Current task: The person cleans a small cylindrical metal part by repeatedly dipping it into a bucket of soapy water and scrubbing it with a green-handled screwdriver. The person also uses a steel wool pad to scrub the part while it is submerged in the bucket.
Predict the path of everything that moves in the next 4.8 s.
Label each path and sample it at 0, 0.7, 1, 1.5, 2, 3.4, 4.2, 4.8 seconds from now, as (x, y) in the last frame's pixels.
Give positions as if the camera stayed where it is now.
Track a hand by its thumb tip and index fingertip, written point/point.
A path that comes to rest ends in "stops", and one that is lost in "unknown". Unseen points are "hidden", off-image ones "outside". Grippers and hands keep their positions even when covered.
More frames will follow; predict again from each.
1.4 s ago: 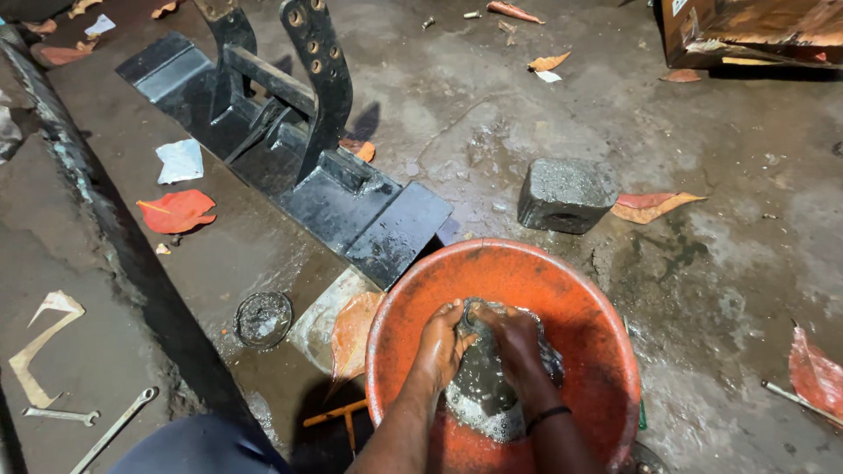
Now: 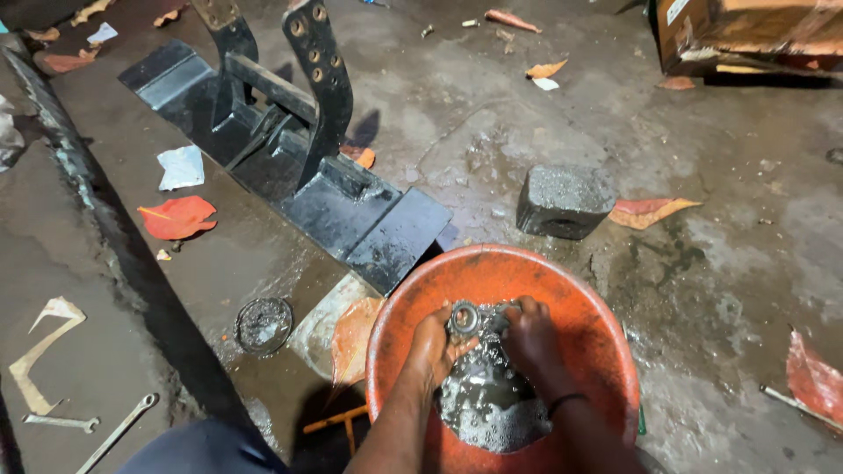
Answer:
small cylindrical metal part: (464, 317) (468, 324) (462, 326) (468, 320) (466, 322) (459, 297) (450, 284) (460, 286)
dark steel wool scrubbing pad: (494, 320) (487, 313) (483, 311) (494, 301) (489, 305) hidden (450, 320) (483, 312)
left hand: (446, 302)/(469, 309) (458, 313)/(466, 313) (457, 306)/(465, 308) (461, 300)/(471, 308) (461, 305)/(470, 310) (452, 284)/(462, 288) (441, 288)/(446, 285) (444, 279)/(460, 278)
right hand: (499, 316)/(507, 314) (487, 315)/(479, 301) (479, 311)/(479, 314) (476, 303)/(474, 301) (472, 305)/(472, 301) (480, 299)/(469, 280) (468, 302)/(467, 308) (482, 299)/(479, 292)

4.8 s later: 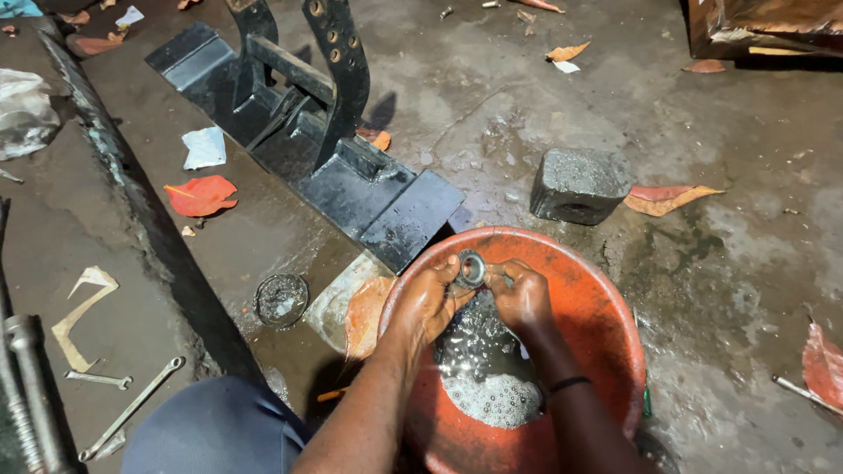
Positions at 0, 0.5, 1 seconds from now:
dark steel wool scrubbing pad: (490, 292) (464, 310) (474, 322)
left hand: (453, 259)/(469, 259) (453, 265)/(462, 261) (466, 275)/(473, 271)
right hand: (489, 280)/(487, 274) (476, 287)/(467, 286) (483, 298)/(473, 295)

